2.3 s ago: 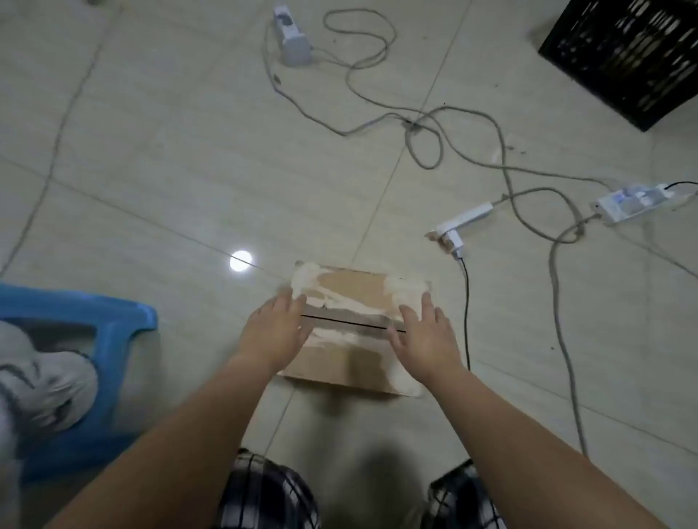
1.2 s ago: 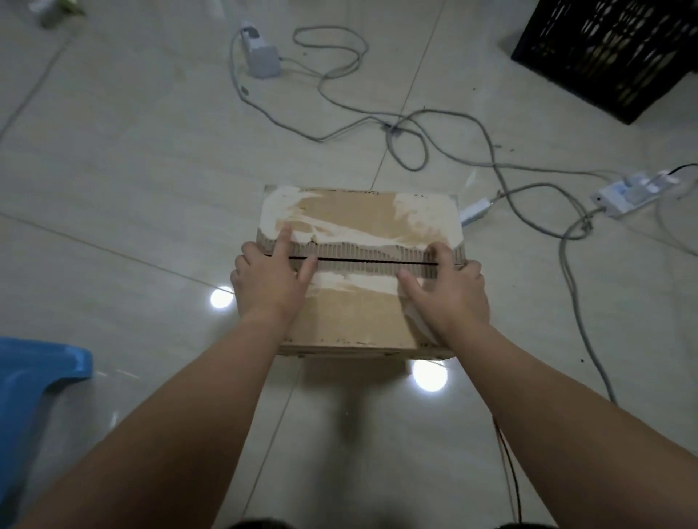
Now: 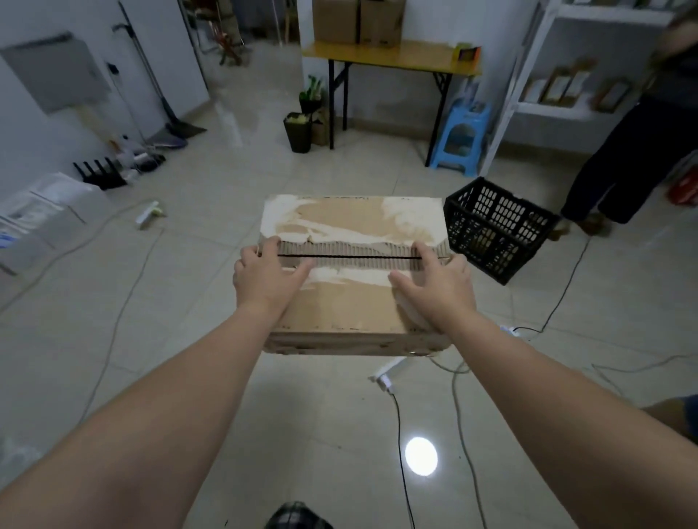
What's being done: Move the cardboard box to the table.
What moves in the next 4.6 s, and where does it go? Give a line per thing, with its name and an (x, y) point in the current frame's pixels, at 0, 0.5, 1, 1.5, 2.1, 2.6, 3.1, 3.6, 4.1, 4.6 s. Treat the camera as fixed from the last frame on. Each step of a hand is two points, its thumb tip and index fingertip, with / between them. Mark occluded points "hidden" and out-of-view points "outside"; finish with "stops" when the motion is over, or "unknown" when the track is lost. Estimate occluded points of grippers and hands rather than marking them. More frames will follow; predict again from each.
cardboard box with torn white patches: (353, 273) (304, 164) (317, 116) (334, 83) (343, 59) (375, 33) (388, 17) (408, 18) (425, 23) (429, 29)
left hand: (309, 256)/(273, 236) (273, 150)/(247, 139) (294, 104)/(276, 96) (315, 74)/(300, 70) (329, 50)/(319, 48) (362, 26)/(353, 24) (376, 10)/(368, 9) (399, 12)/(392, 10) (418, 15)/(411, 14) (431, 22)/(427, 21)
right hand: (394, 268)/(418, 237) (334, 154)/(356, 139) (339, 108)/(357, 100) (350, 77)/(365, 72) (357, 53)/(370, 51) (389, 28)/(399, 26) (402, 13)/(409, 13) (422, 15)/(429, 15) (434, 21)/(442, 21) (443, 24)/(445, 25)

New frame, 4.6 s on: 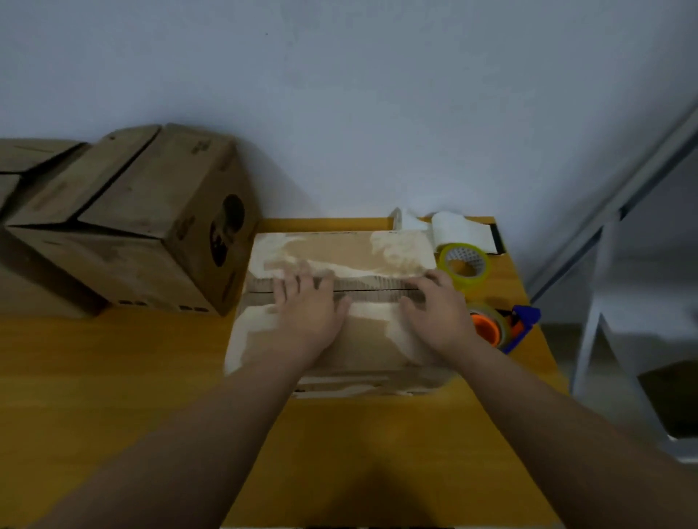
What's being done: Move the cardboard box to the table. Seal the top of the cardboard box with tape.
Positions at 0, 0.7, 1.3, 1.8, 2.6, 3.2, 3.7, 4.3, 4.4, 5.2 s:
cardboard box with torn white patches: (344, 308) (347, 323) stops
blue and orange tape dispenser: (499, 328) (487, 325) (499, 306) (411, 255) (290, 274) (292, 299) (296, 293) (295, 292) (299, 295) (291, 294)
left hand: (348, 290)/(328, 264) (445, 306)/(419, 264) (447, 310)/(417, 275) (388, 180)/(388, 232) (218, 255)/(226, 263) (210, 263)/(213, 283) (177, 279)/(169, 310) (216, 300)/(198, 322) (224, 304)/(213, 326) (228, 291)/(258, 294)
right hand: (402, 294)/(405, 276) (484, 326)/(537, 313) (513, 315)/(530, 289) (430, 249)/(427, 201) (285, 277)/(262, 213) (272, 295)/(254, 243) (271, 315)/(255, 254) (266, 297)/(249, 264) (273, 297)/(254, 266) (269, 298)/(247, 269)

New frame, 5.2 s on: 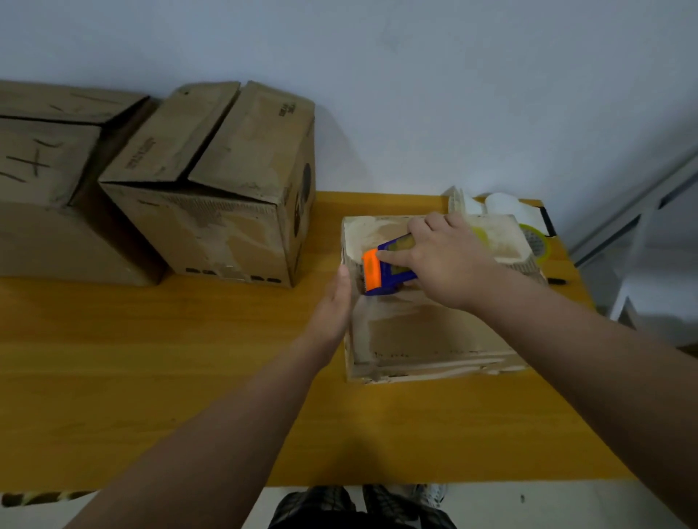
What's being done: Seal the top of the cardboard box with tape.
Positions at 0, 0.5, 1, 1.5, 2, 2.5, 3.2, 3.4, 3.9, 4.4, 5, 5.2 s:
cardboard box with torn white patches: (438, 297) (438, 297) (443, 292) (442, 289) (440, 290) (422, 287) (422, 286) (422, 285) (424, 286) (422, 273) (424, 267) (422, 265)
blue and orange tape dispenser: (410, 265) (414, 264) (419, 250) (527, 258) (532, 264) (508, 264) (570, 271) (570, 269) (572, 269) (609, 280) (604, 296) (580, 307)
left hand: (349, 261)/(358, 266) (360, 274)/(375, 285) (379, 312)/(362, 237) (382, 308)/(363, 240) (485, 304)/(448, 257) (429, 284)/(386, 239) (472, 290)/(429, 245) (529, 307)/(482, 257) (543, 310)/(475, 255) (514, 292)/(494, 250) (518, 276)/(500, 243) (516, 277)/(499, 246)
right hand: (397, 268)/(369, 239) (399, 271)/(376, 237) (403, 268)/(377, 221) (505, 267)/(478, 236) (504, 268)/(480, 237) (478, 267)/(458, 232) (541, 273)/(515, 244) (542, 273)/(516, 243) (550, 279)/(526, 240) (590, 290)/(568, 247) (586, 302)/(565, 267) (557, 303)/(541, 281)

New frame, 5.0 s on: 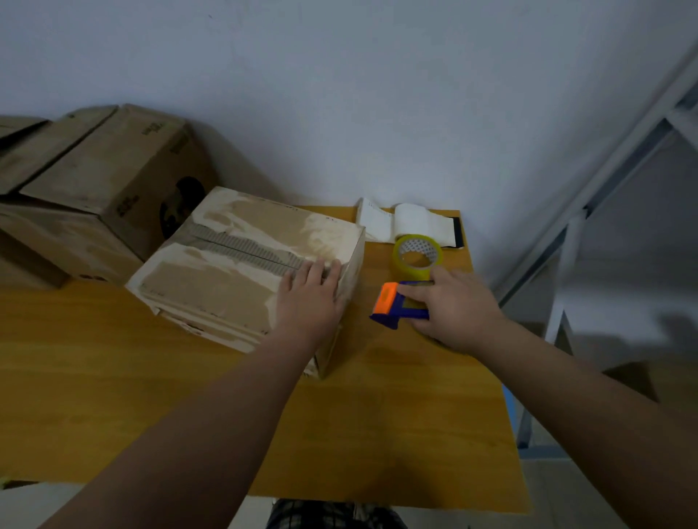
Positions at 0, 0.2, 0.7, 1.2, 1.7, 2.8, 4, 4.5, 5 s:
cardboard box with torn white patches: (253, 275) (253, 273) (235, 267) (260, 271) (262, 274) (263, 257) (272, 256) stops
blue and orange tape dispenser: (418, 308) (402, 319) (408, 337) (383, 342) (373, 349) (373, 349) (378, 352) (354, 327) (284, 342)
left hand: (345, 285)/(336, 252) (346, 287)/(337, 255) (316, 286)/(310, 256) (318, 315)/(320, 278) (316, 324)/(320, 287) (281, 320)/(279, 278) (279, 301)/(303, 266) (320, 260)/(337, 312) (246, 287)/(245, 305)
right hand: (402, 313)/(393, 277) (379, 314)/(378, 291) (394, 311)/(398, 299) (396, 325)/(410, 339) (328, 311)/(326, 315) (288, 301)/(291, 262) (384, 353)/(400, 330) (364, 333)/(365, 281) (308, 340)/(280, 273)

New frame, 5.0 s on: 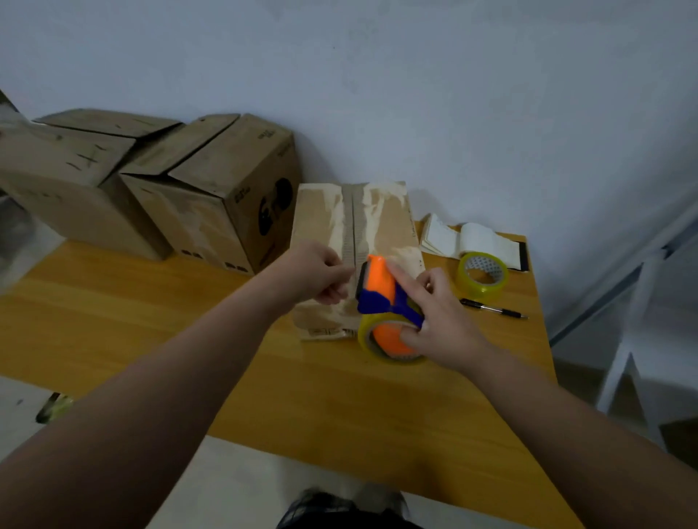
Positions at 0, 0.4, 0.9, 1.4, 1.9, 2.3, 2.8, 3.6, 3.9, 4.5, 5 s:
cardboard box with torn white patches: (354, 253) (354, 253) (354, 253) (354, 253) (354, 253) (354, 253) (349, 252) (350, 247) (353, 246) (353, 244) (336, 246)
blue and orange tape dispenser: (389, 314) (351, 293) (328, 288) (333, 288) (335, 290) (334, 292) (334, 289) (333, 281) (412, 270) (416, 269) (368, 291)
left hand: (353, 268)/(349, 283) (254, 271)/(249, 292) (257, 288)/(239, 304) (285, 296)/(274, 316) (266, 287)/(266, 293) (281, 299)/(293, 307) (303, 316)/(308, 261) (303, 306)/(306, 263) (306, 309)/(309, 264) (369, 313)/(361, 268) (328, 313)/(326, 268)
right hand: (394, 323)/(390, 257) (347, 307)/(332, 257) (327, 286)/(304, 259) (326, 296)/(312, 265) (326, 301)/(316, 266) (330, 297)/(314, 266) (327, 297)/(315, 268) (320, 297)/(304, 260) (404, 290)/(380, 252) (406, 275)/(381, 260) (355, 295)/(350, 274)

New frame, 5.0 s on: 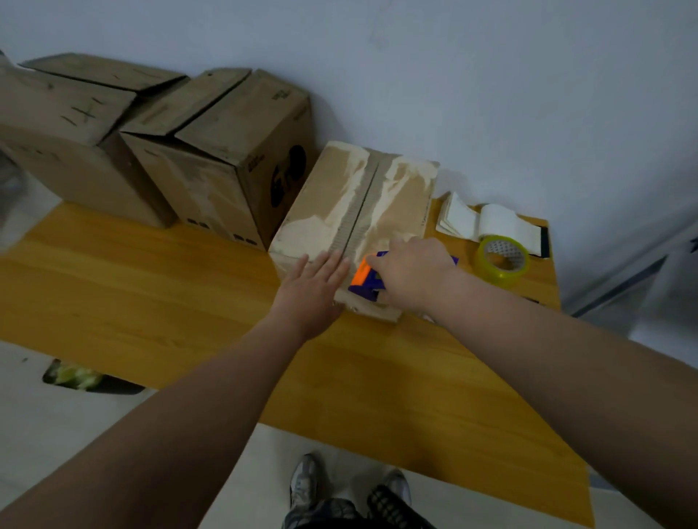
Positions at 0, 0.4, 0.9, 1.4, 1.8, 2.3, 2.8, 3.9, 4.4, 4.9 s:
blue and orange tape dispenser: (395, 278) (432, 277) (440, 285) (472, 287) (537, 300) (513, 318) (508, 342) (459, 338) stops
left hand: (346, 296)/(345, 248) (341, 295)/(348, 248) (378, 310)/(383, 258) (383, 314)/(383, 259) (412, 327)/(410, 264) (410, 303)/(414, 260) (409, 295)/(414, 262) (421, 309)/(414, 262) (368, 304)/(373, 260) (365, 296)/(374, 258)
right hand: (378, 280)/(372, 257) (412, 291)/(389, 241) (419, 288)/(399, 254) (436, 304)/(418, 247) (495, 310)/(476, 258) (481, 327)/(463, 281) (490, 336)/(487, 330) (435, 291)/(439, 289) (412, 297)/(420, 297) (412, 279)/(454, 287)

